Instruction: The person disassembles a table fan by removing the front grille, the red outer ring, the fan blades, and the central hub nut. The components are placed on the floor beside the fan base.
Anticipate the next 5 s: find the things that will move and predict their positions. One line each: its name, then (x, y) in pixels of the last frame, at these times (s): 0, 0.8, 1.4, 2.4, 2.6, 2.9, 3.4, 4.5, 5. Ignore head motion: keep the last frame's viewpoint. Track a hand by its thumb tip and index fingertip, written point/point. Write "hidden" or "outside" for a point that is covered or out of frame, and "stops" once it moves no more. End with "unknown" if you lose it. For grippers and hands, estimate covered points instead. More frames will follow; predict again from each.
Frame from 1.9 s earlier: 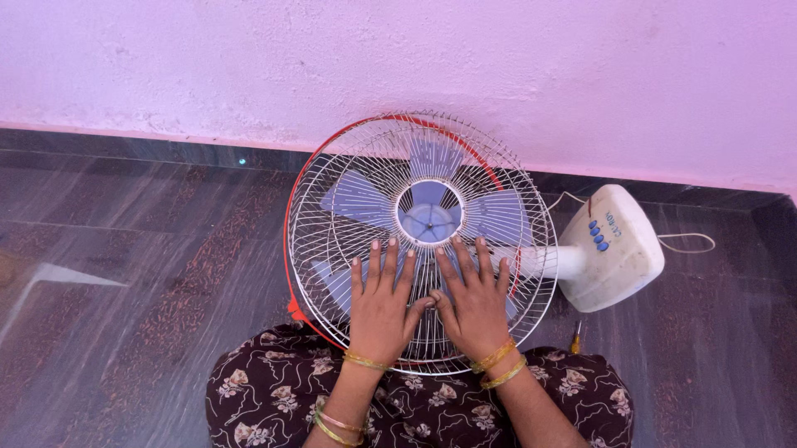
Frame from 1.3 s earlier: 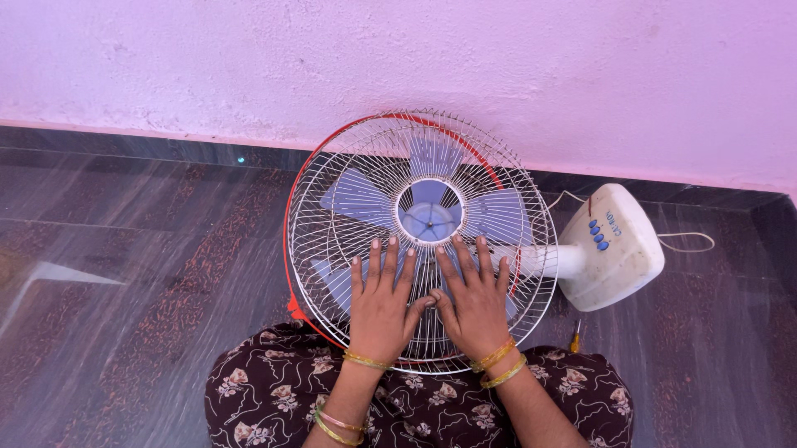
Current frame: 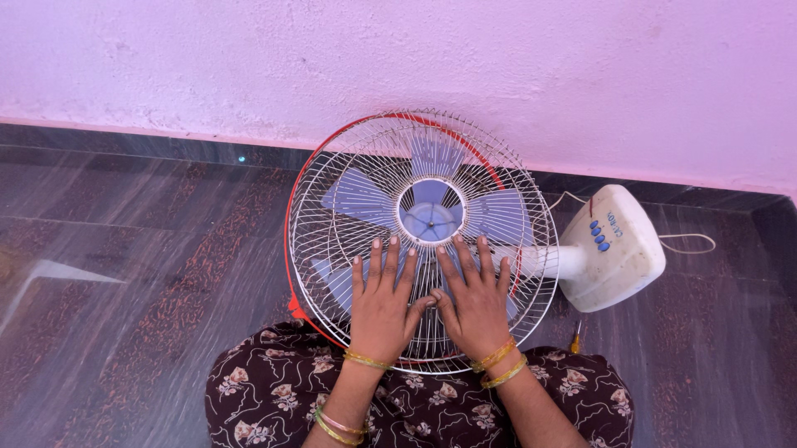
left hand: (432, 297)/(412, 247) (432, 297)/(412, 247) (431, 296)/(411, 247) (422, 293)/(398, 248) (409, 286)/(384, 241) (380, 274)/(350, 233) (347, 260)/(313, 225) (347, 260)/(300, 225) (334, 258)/(300, 230)
right hand: (435, 291)/(440, 248) (434, 290)/(438, 248) (434, 289)/(439, 248) (444, 287)/(452, 246) (461, 278)/(469, 237) (495, 260)/(512, 223) (521, 246)/(544, 221) (528, 245)/(554, 224) (537, 246)/(559, 225)

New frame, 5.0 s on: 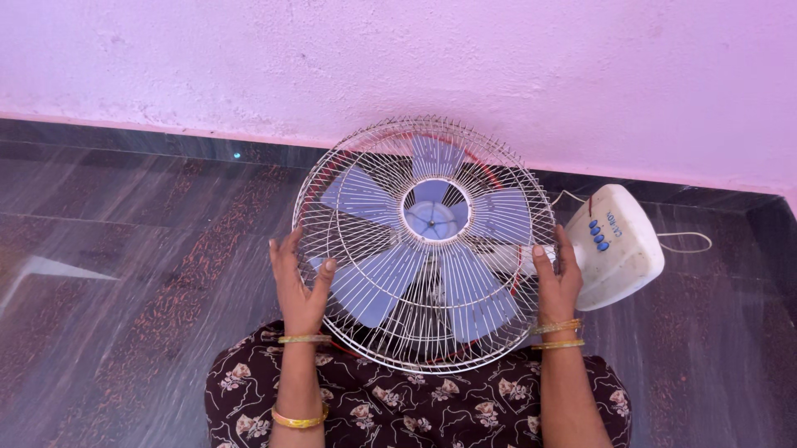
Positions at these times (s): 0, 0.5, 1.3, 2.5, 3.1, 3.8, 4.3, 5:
white wire front fan grille: (428, 234) (429, 234) (427, 229) (425, 120) (377, 71) (395, 217) (385, 218) (397, 201)
left hand: (335, 260)/(300, 231) (338, 264)/(306, 231) (334, 264)/(303, 233) (301, 255)/(233, 203) (140, 178)/(180, 119) (213, 196)/(256, 179) (241, 261)/(242, 231) (286, 285)/(265, 255)
right hand: (537, 248)/(558, 226) (543, 249)/(557, 229) (543, 248)/(563, 224) (635, 208)/(623, 184) (579, 145)/(580, 137) (575, 167)/(550, 141) (561, 199)/(517, 177) (554, 253)/(507, 219)

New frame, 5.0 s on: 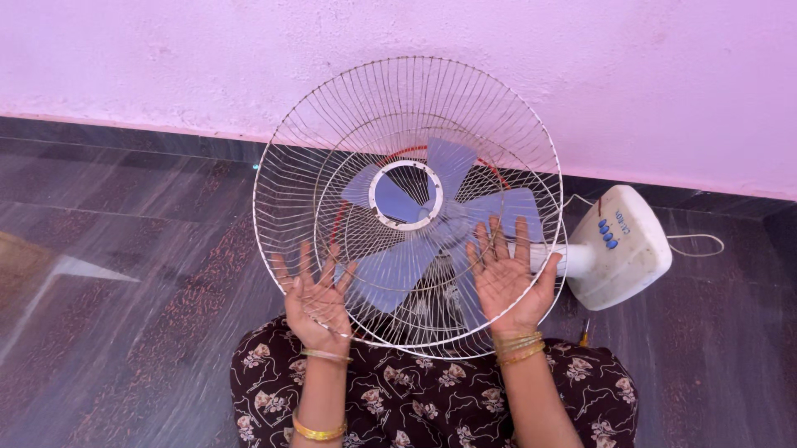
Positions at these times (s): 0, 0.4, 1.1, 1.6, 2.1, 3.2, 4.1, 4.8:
left hand: (298, 280)/(279, 251) (308, 285)/(284, 256) (317, 283)/(293, 258) (320, 287)/(296, 262) (324, 283)/(294, 259) (293, 273)/(278, 242) (329, 284)/(297, 261) (298, 267)/(298, 236)
right hand: (563, 252)/(516, 218) (555, 260)/(509, 226) (565, 277)/(517, 236) (495, 287)/(511, 251) (483, 298)/(507, 249) (524, 285)/(522, 238) (480, 306)/(503, 251) (522, 292)/(523, 238)

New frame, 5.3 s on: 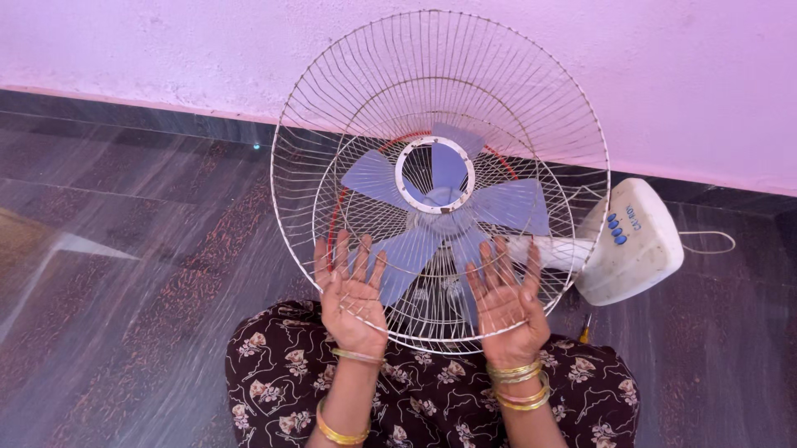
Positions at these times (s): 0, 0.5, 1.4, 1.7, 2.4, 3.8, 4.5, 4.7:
white wire front fan grille: (438, 175) (437, 180) (434, 182) (428, 179) (398, 180) (161, 211) (209, 228) (212, 228)
left hand: (336, 273)/(322, 239) (332, 269)/(322, 236) (315, 263)/(311, 225) (331, 275)/(316, 239) (278, 264)/(275, 231) (119, 324)/(100, 312) (174, 316)/(152, 307) (177, 315)/(154, 306)
right hand: (524, 293)/(531, 241) (503, 303)/(513, 244) (549, 289)/(536, 234) (511, 295)/(517, 244) (484, 297)/(497, 230) (266, 256)/(298, 217) (291, 258)/(319, 232) (291, 259)/(320, 231)

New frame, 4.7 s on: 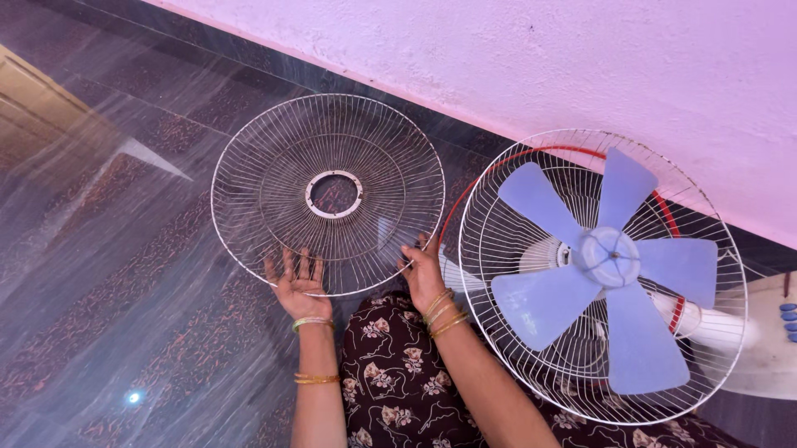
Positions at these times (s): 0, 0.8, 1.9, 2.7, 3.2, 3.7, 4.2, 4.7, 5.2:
white wire front fan grille: (330, 194) (337, 195) (365, 209) stops
red plastic outer ring: (562, 263) (562, 263) (562, 263) (556, 264) (566, 266) (560, 261) (577, 271) (589, 281) (585, 300)
left hand: (286, 272)/(267, 257) (277, 271)/(270, 276) (428, 237)/(433, 232) (439, 277)/(431, 262) (447, 255)/(445, 247) (449, 260)/(449, 253) (441, 278)/(453, 277) (456, 301)/(462, 291) (476, 335)/(477, 321)
right hand: (405, 248)/(433, 223) (407, 256)/(435, 235) (755, 311)/(771, 281) (776, 335)/(787, 317) (760, 329)/(749, 313) (724, 323)/(693, 316) (724, 336)/(710, 331) (732, 349)/(741, 331) (715, 401)/(730, 372)

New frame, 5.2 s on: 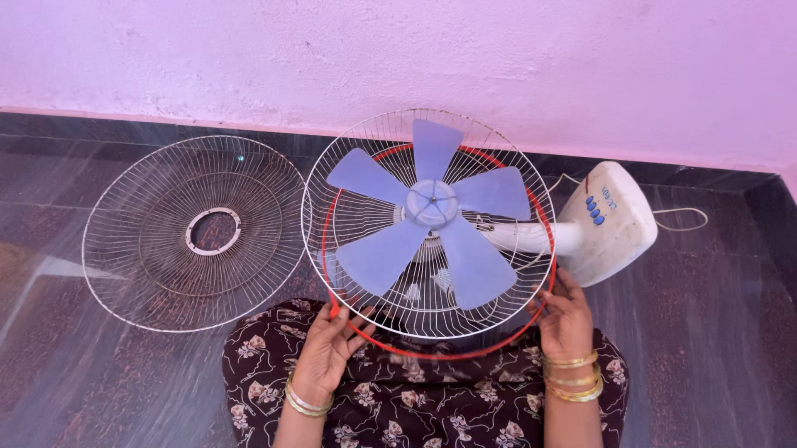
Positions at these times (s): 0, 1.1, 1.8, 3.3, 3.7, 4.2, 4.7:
red plastic outer ring: (438, 250) (434, 248) (431, 233) (426, 214) (430, 214) (431, 217) (431, 192)
left hand: (344, 310)/(348, 299) (339, 283)/(319, 263) (311, 255)/(315, 246) (311, 226)/(299, 207) (316, 210)/(305, 187) (318, 227)/(303, 201) (316, 224)/(305, 202)
right hand: (549, 294)/(557, 268) (552, 260)/(558, 243) (551, 256)/(563, 235) (549, 251)/(558, 229) (548, 252)/(556, 225) (548, 258)/(560, 230) (543, 256)/(554, 227)

